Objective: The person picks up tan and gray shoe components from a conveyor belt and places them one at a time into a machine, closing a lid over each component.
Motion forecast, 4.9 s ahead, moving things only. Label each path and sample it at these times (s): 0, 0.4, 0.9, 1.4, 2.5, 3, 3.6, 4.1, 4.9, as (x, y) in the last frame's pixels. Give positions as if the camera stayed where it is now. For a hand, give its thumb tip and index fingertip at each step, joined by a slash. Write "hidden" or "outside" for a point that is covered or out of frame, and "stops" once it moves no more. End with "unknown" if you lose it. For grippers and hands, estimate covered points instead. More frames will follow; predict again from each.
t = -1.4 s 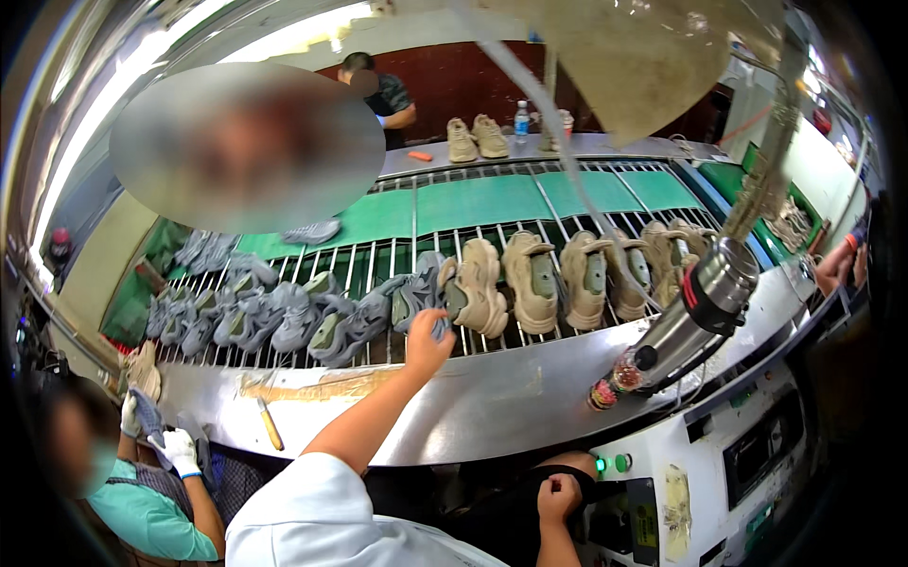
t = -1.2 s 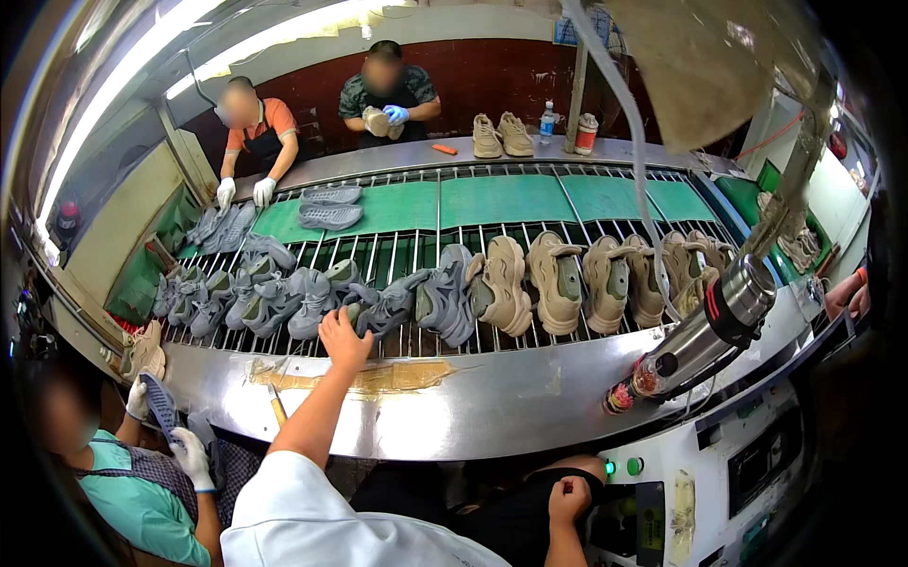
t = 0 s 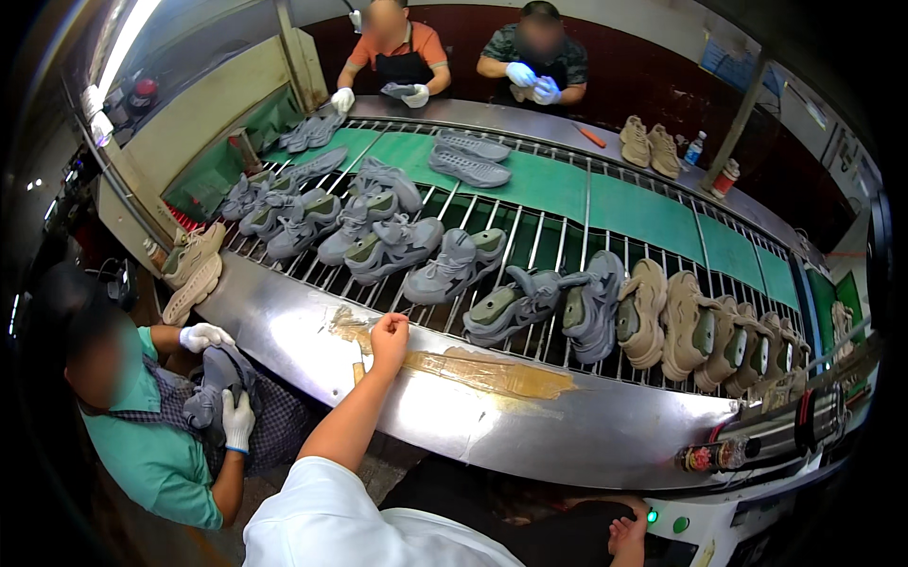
gray sneaker: (387, 183) (387, 183) (385, 181) (431, 163) outside hidden hidden hidden hidden
left hand: (405, 319)/(406, 319) (421, 210)/(419, 211) (424, 188)/(402, 203) (425, 164)/(429, 172) (576, 466)/(574, 475) (540, 453)/(538, 456) (552, 443)/(553, 444) (661, 523)/(659, 525) (526, 518)/(532, 516)
right hand: (639, 507)/(623, 519) (639, 494)/(630, 503) (647, 518)/(630, 532) (631, 504)/(622, 514) outside unknown

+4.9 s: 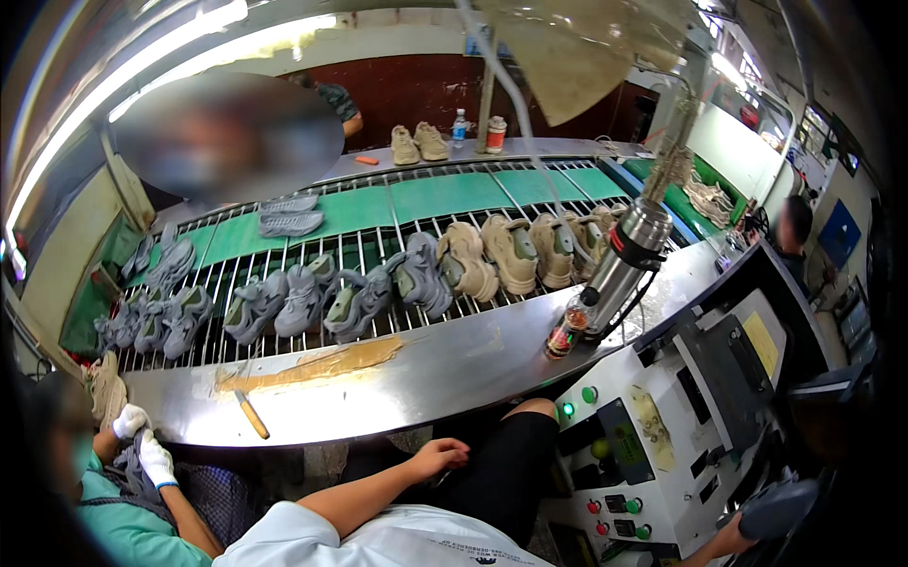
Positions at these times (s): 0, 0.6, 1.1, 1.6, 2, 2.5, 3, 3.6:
gray sneaker: (777, 510) (462, 423) (362, 393) (355, 396) stops
left hand: (462, 453)/(467, 450) (424, 441)/(428, 393) (367, 416)/(340, 378) (362, 418)/(335, 378) (357, 420)/(332, 379) (352, 421)/(328, 380) stops
right hand: (752, 511)/(767, 521) (486, 470)/(501, 433) outside outside outside unknown

